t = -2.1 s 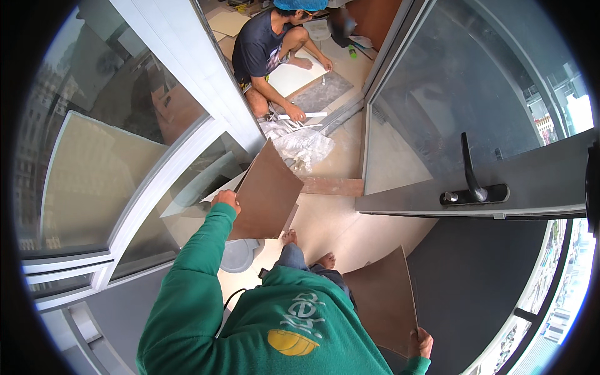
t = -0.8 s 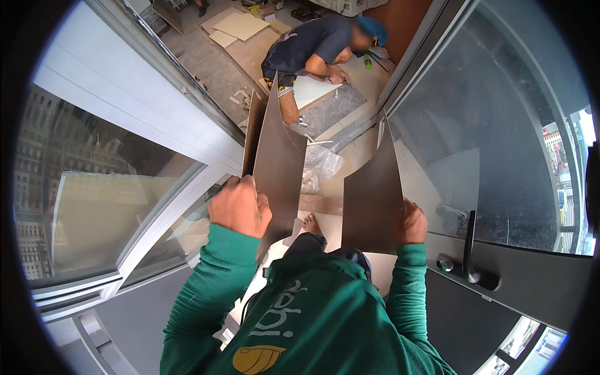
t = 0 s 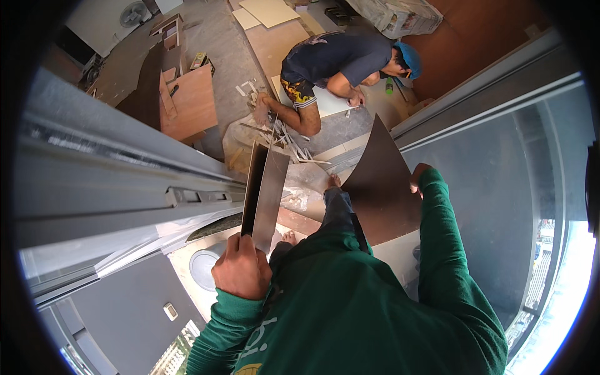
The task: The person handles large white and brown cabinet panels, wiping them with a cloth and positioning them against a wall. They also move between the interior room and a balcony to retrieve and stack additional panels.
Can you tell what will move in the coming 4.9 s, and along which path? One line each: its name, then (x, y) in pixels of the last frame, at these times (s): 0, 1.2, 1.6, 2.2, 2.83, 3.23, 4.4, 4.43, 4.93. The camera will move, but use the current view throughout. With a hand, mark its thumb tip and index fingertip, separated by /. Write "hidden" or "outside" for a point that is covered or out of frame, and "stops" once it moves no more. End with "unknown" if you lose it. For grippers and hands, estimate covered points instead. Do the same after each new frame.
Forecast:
dark brown cabinet panel: (382, 187) (329, 13) outside outside outside outside outside outside hidden
dark brown cabinet panel: (270, 195) outside outside outside outside outside outside outside outside
dark brown cabinet panel: (253, 187) hidden hidden outside outside outside outside outside outside
right hand: (413, 189)/(417, 188) outside outside outside outside unknown

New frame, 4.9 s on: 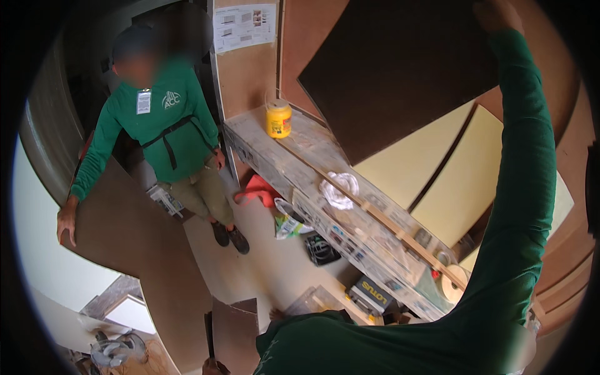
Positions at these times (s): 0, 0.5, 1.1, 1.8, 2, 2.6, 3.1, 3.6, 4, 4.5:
dark brown cabinet panel: (398, 70) (330, 70) (311, 78) (304, 58) (305, 60) (299, 74) (315, 37) stops
dark brown cabinet panel: (234, 333) (237, 281) (246, 244) (263, 219) (266, 218) (261, 222) (224, 231) (237, 242) (241, 255) (204, 205)
dark brown cabinet panel: (208, 333) (221, 283) (225, 249) (239, 238) (243, 234) (254, 225) (227, 232) (243, 234) (271, 234) (307, 258)
left hand: (217, 358)/(218, 363) (218, 312)/(214, 308) (225, 270)/(220, 270) (242, 270)/(242, 272) (245, 265)/(246, 267) (238, 254)/(239, 254) (223, 239)/(228, 236) (227, 242)/(235, 242) (198, 247)/(209, 248) (162, 184)/(164, 179)
right hand: (486, 8)/(488, 7) (372, 15)/(376, 11) (335, 33)/(336, 30) (318, 23)/(319, 21) (318, 26)/(320, 19) (315, 34)/(313, 22) (247, 231)/(253, 223) (269, 244)/(276, 248) (307, 244)/(311, 247) (333, 267)/(334, 268)

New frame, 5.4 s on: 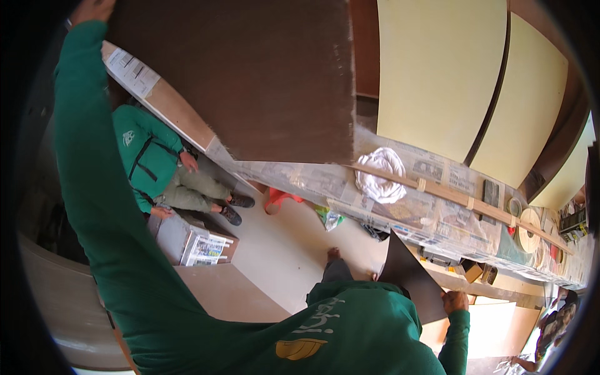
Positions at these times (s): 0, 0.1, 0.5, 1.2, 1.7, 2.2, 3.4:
dark brown cabinet panel: (262, 85) (268, 65) (303, 47) (319, 59) (328, 58) (332, 55) (323, 47)
dark brown cabinet panel: (412, 279) (411, 279) (407, 291) (418, 313) (441, 348) (464, 327) (459, 345)
right hand: (443, 295)/(446, 300) (441, 298)/(445, 304) (432, 317)/(432, 324) (427, 370)/outside outside outside outside

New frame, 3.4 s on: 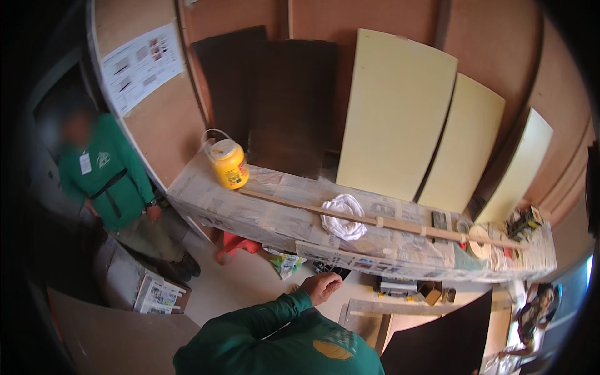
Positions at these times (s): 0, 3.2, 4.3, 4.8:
dark brown cabinet panel: (445, 342) (441, 137) (401, 109) (388, 87)
left hand: (340, 285)/(338, 283) (358, 161)/(353, 154) (350, 166)/(342, 161) (319, 150)/(311, 144)

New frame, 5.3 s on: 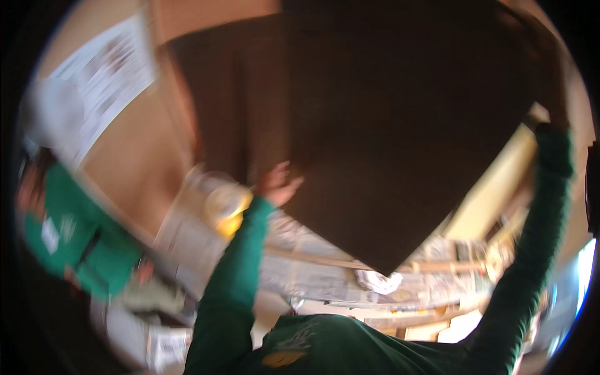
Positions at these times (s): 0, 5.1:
dark brown cabinet panel: (267, 103) (201, 116)
dark brown cabinet panel: (398, 122) (484, 276)
left hand: (299, 182)/(287, 164) (161, 59)/(157, 44)
right hand: (510, 27)/(512, 18) (544, 346)/(544, 336)

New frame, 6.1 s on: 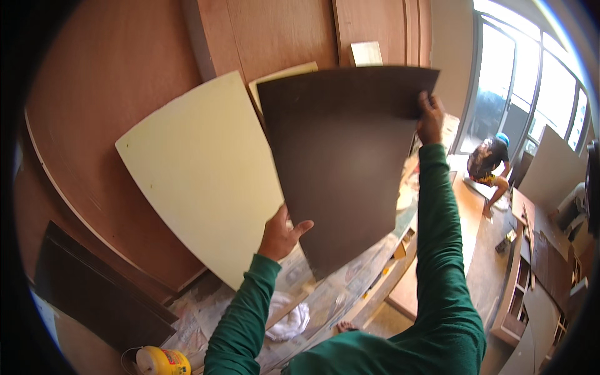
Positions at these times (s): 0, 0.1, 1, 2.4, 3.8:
dark brown cabinet panel: (108, 274) (108, 274) (108, 274) (108, 274) (94, 267)
dark brown cabinet panel: (342, 159) (331, 159) (288, 174) hidden outside
left hand: (314, 224)/(294, 201) (301, 210)/(291, 203) (279, 221)/(276, 223) unknown
right hand: (420, 95)/(418, 94) (395, 91)/(395, 89) (327, 103)/(321, 100) (73, 262)/(76, 236) (72, 232)/(79, 229)

